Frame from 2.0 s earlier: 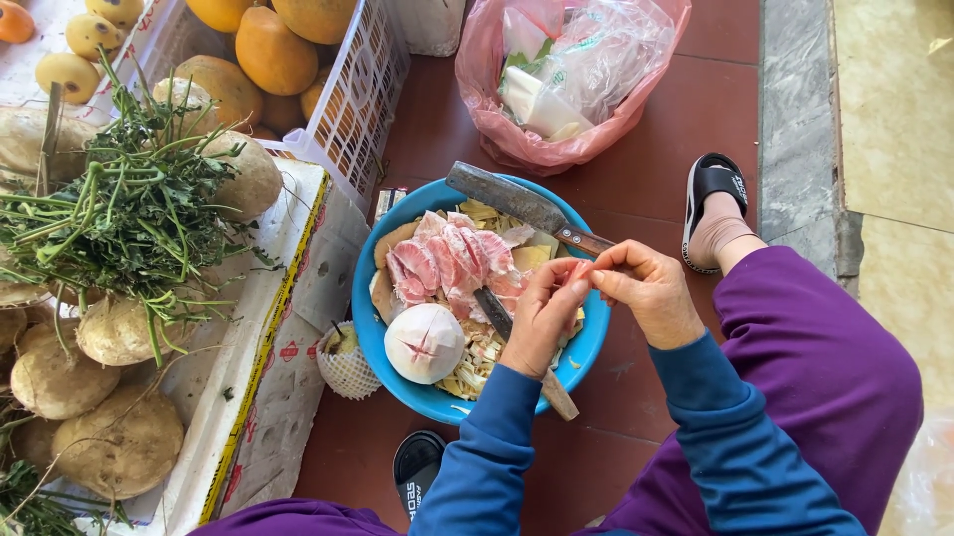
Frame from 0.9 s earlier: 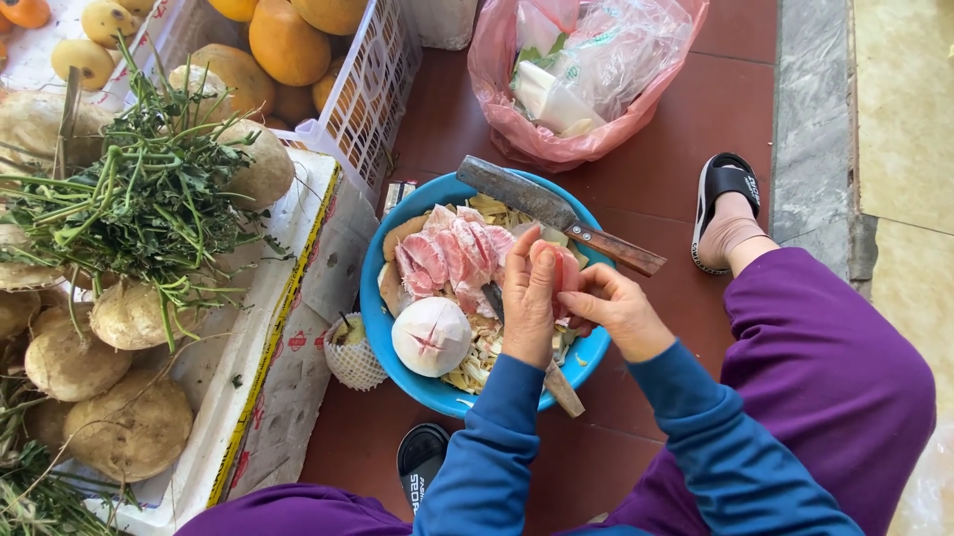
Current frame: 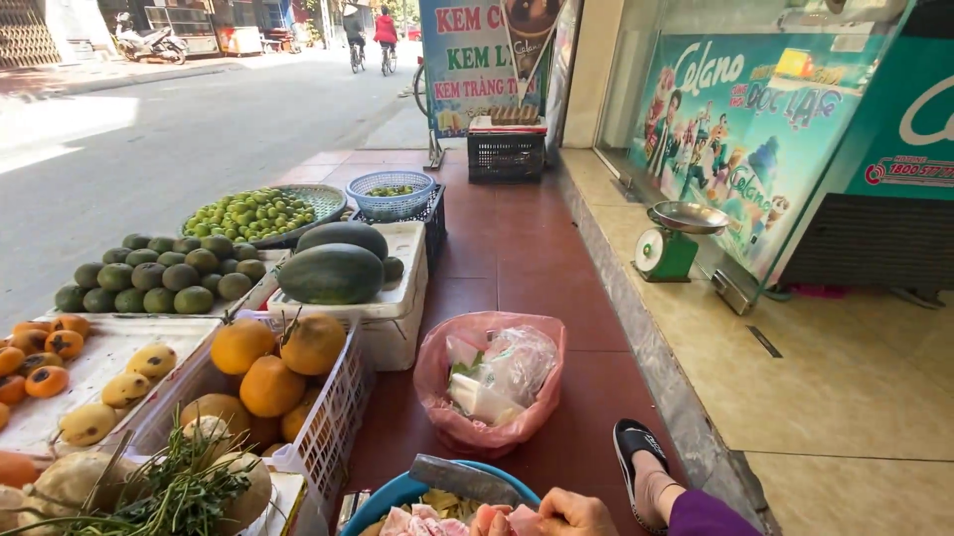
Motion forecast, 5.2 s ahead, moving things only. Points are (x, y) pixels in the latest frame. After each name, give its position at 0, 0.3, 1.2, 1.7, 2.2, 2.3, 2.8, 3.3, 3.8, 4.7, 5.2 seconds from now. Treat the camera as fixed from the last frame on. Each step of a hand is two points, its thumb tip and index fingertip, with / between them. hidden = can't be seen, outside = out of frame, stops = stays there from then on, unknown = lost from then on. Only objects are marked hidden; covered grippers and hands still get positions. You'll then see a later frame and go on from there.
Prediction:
pink pomelo segment: (522, 521) outside (506, 532) outside outside outside outside (504, 535) outside (485, 533) (493, 535)
left hand: (501, 506)/(511, 499) (500, 530)/(513, 535) (480, 529)/(485, 494) (494, 528)/(489, 508) (497, 530)/(491, 511) (495, 528)/(489, 510) (491, 526)/(486, 509) (488, 522)/(482, 505) (489, 524)/(484, 507) (474, 521)/(465, 505) (479, 523)/(474, 506)
right hand: (544, 524)/(548, 523) (560, 505)/(559, 509) outside/(520, 530) outside/(525, 531) (527, 534)/(529, 529) outside/(530, 534) outside outside stops

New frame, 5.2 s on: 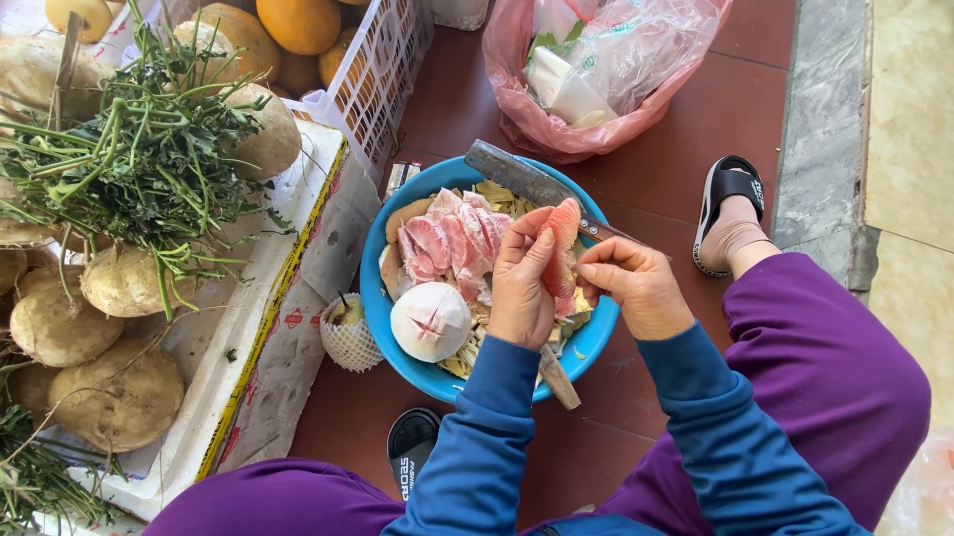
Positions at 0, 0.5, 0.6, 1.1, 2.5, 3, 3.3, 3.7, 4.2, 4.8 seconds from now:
pink pomelo segment: (560, 246) (568, 237) (568, 237) (559, 242) (617, 230) (594, 239) (585, 240) (532, 254) (496, 250) (478, 244)
small knife with pale wooden handle: (547, 365) (547, 365) (547, 365) (547, 365) (547, 365) (547, 365) (547, 365) (547, 365) (544, 347) (583, 325)
left hand: (550, 230)/(546, 211) (562, 233)/(550, 213) (564, 233)/(550, 213) (548, 228)/(539, 210) (557, 272)/(557, 228) (463, 235)/(529, 189) (490, 225)/(544, 192) (495, 219)/(518, 199) (441, 221)/(486, 197) (414, 213)/(460, 195)
right hand: (582, 273)/(584, 264) (574, 277)/(576, 273) (574, 277)/(578, 274) (587, 269)/(591, 262) (628, 245)/(621, 220) (610, 252)/(613, 223) (600, 256)/(607, 227) (580, 289)/(581, 257) (551, 366)/(541, 314) (596, 350)/(583, 281)

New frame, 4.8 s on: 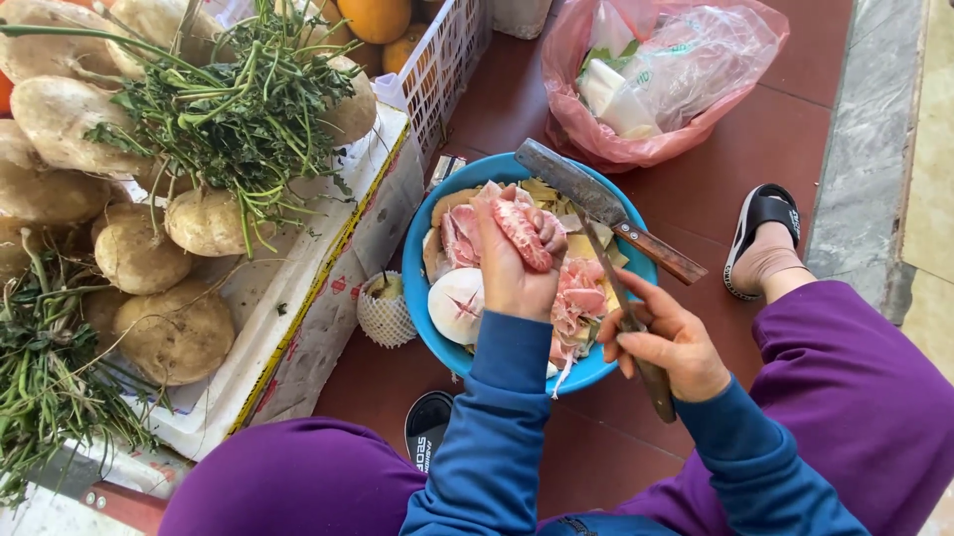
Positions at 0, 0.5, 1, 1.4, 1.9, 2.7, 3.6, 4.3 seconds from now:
pink pomelo segment: (522, 234) (532, 236) (542, 238) (565, 239) (583, 251) (559, 234) (566, 235) (601, 256)
small knife with pale wooden handle: (625, 307) (610, 320) (617, 318) (614, 302) (625, 264) (630, 328) (629, 317) (675, 295)
left hand: (466, 199)/(510, 187) (475, 206)/(517, 191) (482, 212)/(519, 196) (512, 214)/(546, 202) (547, 198)/(568, 194) (513, 213)/(543, 192) (521, 222)/(537, 200) (566, 209)/(593, 197)
right hand: (628, 340)/(620, 275) (611, 340)/(601, 279) (598, 336)/(596, 272) (595, 327)/(592, 265) (651, 305)/(639, 250) (612, 357)/(633, 273) (607, 346)/(623, 270) (676, 283)/(648, 233)

